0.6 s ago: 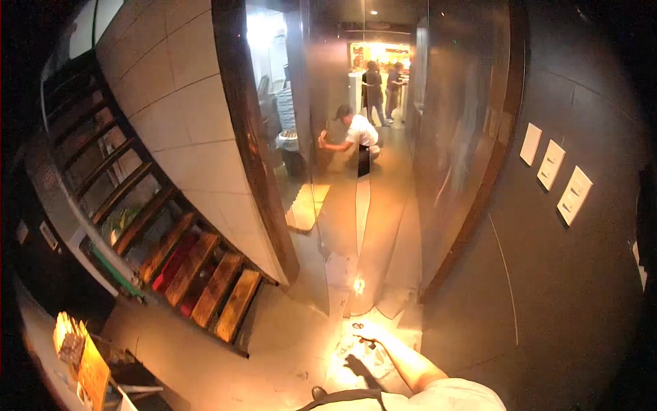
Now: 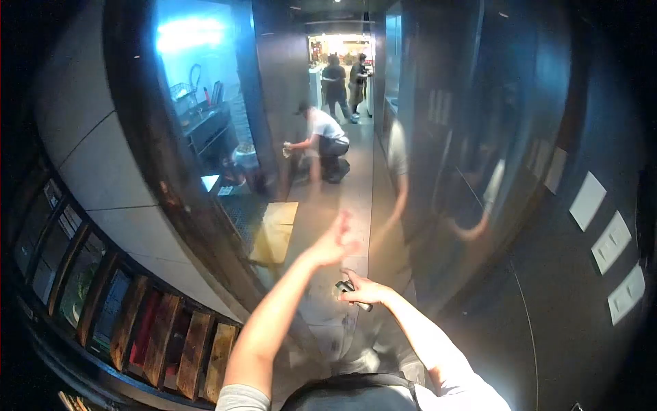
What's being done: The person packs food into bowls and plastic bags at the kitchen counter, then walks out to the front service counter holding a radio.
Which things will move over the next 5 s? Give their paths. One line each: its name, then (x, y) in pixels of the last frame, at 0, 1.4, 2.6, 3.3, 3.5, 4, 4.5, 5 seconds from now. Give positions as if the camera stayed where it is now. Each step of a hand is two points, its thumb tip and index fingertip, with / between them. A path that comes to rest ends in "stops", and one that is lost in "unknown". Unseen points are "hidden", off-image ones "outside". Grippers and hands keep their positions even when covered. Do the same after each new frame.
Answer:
black handheld radio: (353, 295) hidden (387, 131) (373, 103) (366, 100) (356, 97) (348, 95) (343, 98)
left hand: (355, 242)/(343, 213) (306, 222)/(305, 225) (337, 143)/(335, 145) (350, 117)/(348, 120) (342, 117)/(340, 119) (336, 102)/(335, 103) (324, 86)/(323, 89) (308, 80)/(310, 83)
right hand: (341, 299)/(344, 273) (375, 169)/(376, 166) (382, 129)/(386, 131) (370, 102)/(371, 104) (363, 100)/(364, 101) (371, 111)/(371, 113) (347, 96)/(348, 96) (341, 98)/(342, 99)

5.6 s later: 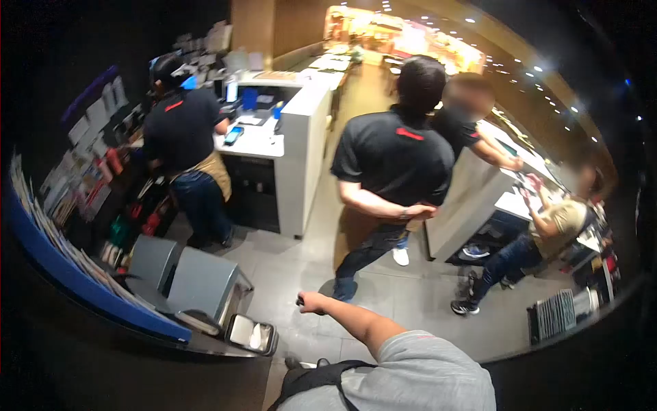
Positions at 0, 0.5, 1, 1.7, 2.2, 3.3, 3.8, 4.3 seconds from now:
black handheld radio: (300, 301) (310, 315) (268, 299) (283, 198) (277, 133) (282, 127) (302, 121) (321, 174)
left hand: outside/(202, 407) outside (203, 372)/(214, 374) (251, 273)/(254, 277) (232, 216)/(231, 218) (244, 99)/(247, 103) (245, 101)/(248, 105) (302, 142)/(300, 144)
right hand: (303, 313)/(301, 301) (314, 325)/(311, 318) (273, 308)/(267, 301) (275, 193)/(271, 192) (274, 127)/(271, 124) (277, 127)/(280, 123) (297, 123)/(305, 119) (319, 170)/(328, 167)

